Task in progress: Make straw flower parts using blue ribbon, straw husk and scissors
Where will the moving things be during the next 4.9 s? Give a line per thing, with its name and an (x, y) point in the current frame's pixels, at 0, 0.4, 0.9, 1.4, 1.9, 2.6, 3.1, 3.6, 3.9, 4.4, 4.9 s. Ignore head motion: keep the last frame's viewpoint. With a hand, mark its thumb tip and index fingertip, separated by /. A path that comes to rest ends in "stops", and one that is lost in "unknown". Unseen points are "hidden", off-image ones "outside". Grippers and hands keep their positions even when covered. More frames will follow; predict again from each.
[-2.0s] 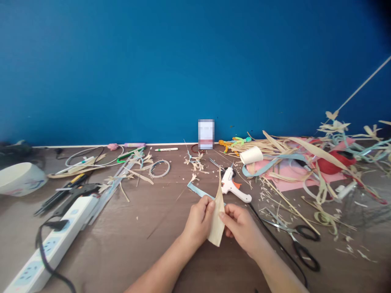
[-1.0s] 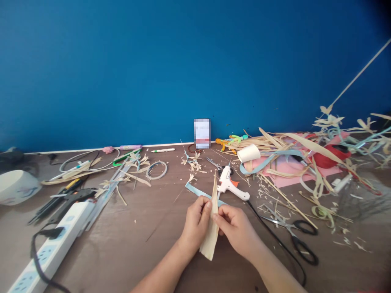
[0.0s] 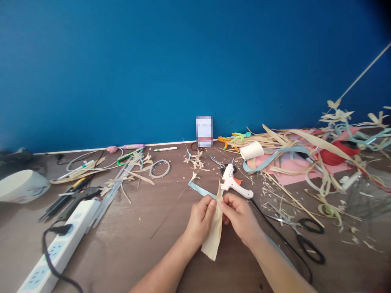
pale tapered straw husk: (215, 227) (216, 231) (218, 240) (217, 248) (216, 241) (214, 236) (210, 234) (206, 232) stops
small white paper cup: (252, 151) (252, 151) (252, 151) (252, 151) (252, 151) (252, 151) (252, 151) (236, 137) (238, 146) (251, 146) (243, 146)
left hand: (216, 201)/(215, 213) (219, 204)/(219, 217) (221, 206)/(216, 211) (214, 202)/(212, 214) (212, 200)/(213, 211) (217, 202)/(216, 206) (210, 195)/(208, 206) stops
right hand: (219, 202)/(223, 211) (219, 201)/(220, 205) (217, 206)/(223, 212) (216, 208)/(218, 218) (214, 212)/(218, 219) (213, 202)/(216, 213) (280, 169)/(278, 168) (242, 138)/(241, 139) (242, 143)/(241, 144) (253, 146)/(251, 149) (246, 148)/(244, 149)

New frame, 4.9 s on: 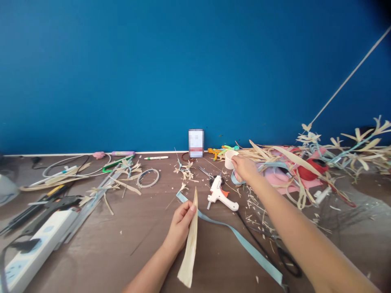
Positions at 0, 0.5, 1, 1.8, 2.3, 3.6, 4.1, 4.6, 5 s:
pale tapered straw husk: (191, 243) (192, 244) (191, 245) (192, 243) (193, 239) (198, 225) (201, 216) (196, 207) (208, 197)
white hot glue gun: (219, 193) (219, 193) (218, 191) (235, 152) (233, 152) stops
left hand: (196, 206)/(194, 216) (196, 206)/(194, 216) (196, 207)/(195, 217) (197, 207)/(194, 218) (197, 208)/(195, 218) (196, 206)/(195, 212) (199, 209)/(199, 213) (194, 203)/(194, 208) (203, 212)/(199, 217)
right hand: (234, 161)/(232, 162) (233, 165)/(230, 156) (222, 206)/(226, 191) (239, 159)/(240, 151) (235, 160)/(236, 153) (196, 217)/(201, 227) (203, 207)/(205, 215) (201, 218)/(204, 233) (205, 214)/(208, 226)

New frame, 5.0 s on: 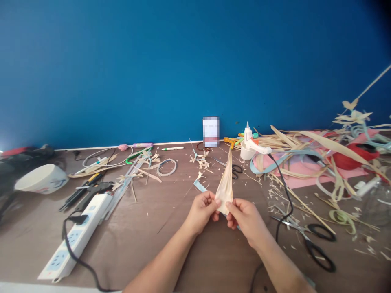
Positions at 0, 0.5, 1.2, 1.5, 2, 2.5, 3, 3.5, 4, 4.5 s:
pale tapered straw husk: (226, 186) (226, 189) (223, 189) (216, 196) (218, 202) (220, 201) (217, 203) (211, 185) (210, 188) (205, 188)
left hand: (222, 200)/(218, 204) (219, 197)/(216, 202) (222, 201)/(219, 194) (214, 197)/(213, 205) (214, 195)/(213, 208) (212, 193)/(213, 206) (211, 191)/(214, 204) (208, 193)/(209, 205) (203, 190)/(204, 202) (198, 188)/(205, 193)
right hand: (225, 202)/(228, 213) (228, 200)/(234, 213) (226, 208)/(233, 221) (223, 215)/(231, 230) (218, 209)/(219, 215) (223, 202)/(223, 210) (223, 195)/(219, 199) (218, 182)/(219, 194) (216, 182)/(216, 193) (214, 185)/(212, 198)

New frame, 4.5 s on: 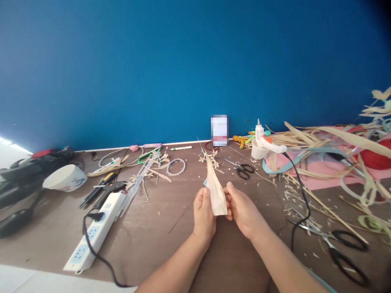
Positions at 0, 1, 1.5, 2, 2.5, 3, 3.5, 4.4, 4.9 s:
large black-handled scissors: (328, 240) (335, 243) (349, 258) (346, 239) (259, 237) stops
left hand: (208, 188)/(216, 194) (227, 193)/(226, 197) (230, 197)/(228, 198) (231, 198)/(228, 197) (224, 193)/(225, 195) (227, 196)/(227, 198) (228, 197)/(229, 200) (231, 199)/(231, 202) (228, 195)/(228, 200)
right hand: (225, 186)/(223, 199) (341, 243)/(335, 233) (377, 278)/(369, 265) (374, 259)/(339, 261) (254, 248)/(265, 252) (257, 250)/(269, 251) (256, 248)/(269, 251) (254, 246)/(271, 251) (256, 250)/(270, 253)

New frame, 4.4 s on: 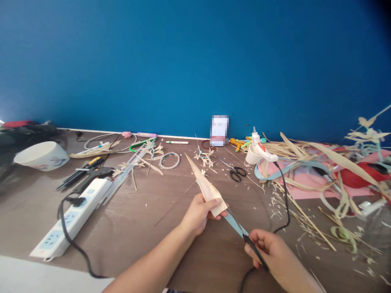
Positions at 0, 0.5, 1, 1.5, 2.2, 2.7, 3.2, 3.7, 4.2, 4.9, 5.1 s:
pale tapered straw husk: (208, 190) (208, 192) (208, 193) (210, 194) (212, 195) (215, 199) (215, 198) (216, 197) stops
large black-handled scissors: (246, 238) (246, 239) (245, 238) (246, 237) (248, 237) (252, 238) (253, 239) (255, 241) (255, 240) stops
left hand: (223, 199)/(222, 202) (220, 195)/(219, 200) (221, 197)/(221, 202) (222, 198)/(222, 202) (224, 199)/(224, 205) (226, 203)/(225, 210) (224, 202)/(223, 207) (225, 204)/(223, 209) (225, 204)/(223, 210) (226, 206)/(226, 210) (225, 206)/(223, 207)
right hand: (240, 246)/(254, 252) (241, 250)/(254, 253) (240, 248)/(253, 253) (241, 246)/(254, 251) (241, 245)/(256, 250) (248, 246)/(261, 252) (249, 249)/(262, 252) (250, 252)/(265, 253) (250, 250)/(265, 252) (250, 249)/(265, 254) (249, 247)/(263, 253)

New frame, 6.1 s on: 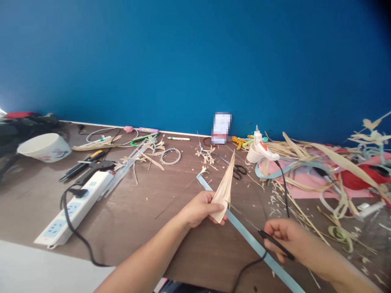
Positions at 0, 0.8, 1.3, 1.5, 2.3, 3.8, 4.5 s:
pale tapered straw husk: (224, 192) (208, 186) (208, 187) (208, 187) (209, 188) (214, 191) (217, 183)
large black-handled scissors: (261, 233) (245, 236) (246, 234) (246, 234) (246, 231) (246, 229) (259, 237)
left hand: (228, 208)/(227, 207) (220, 192)/(218, 193) (220, 192)/(219, 193) (219, 192)/(219, 193) (219, 191)/(220, 193) (223, 196)/(224, 199) (219, 193)/(218, 198)
right hand: (259, 243)/(272, 246) (241, 248)/(252, 252) (241, 245)/(253, 248) (241, 245)/(253, 248) (241, 241)/(253, 243) (240, 237)/(255, 242) (257, 246)/(268, 253)

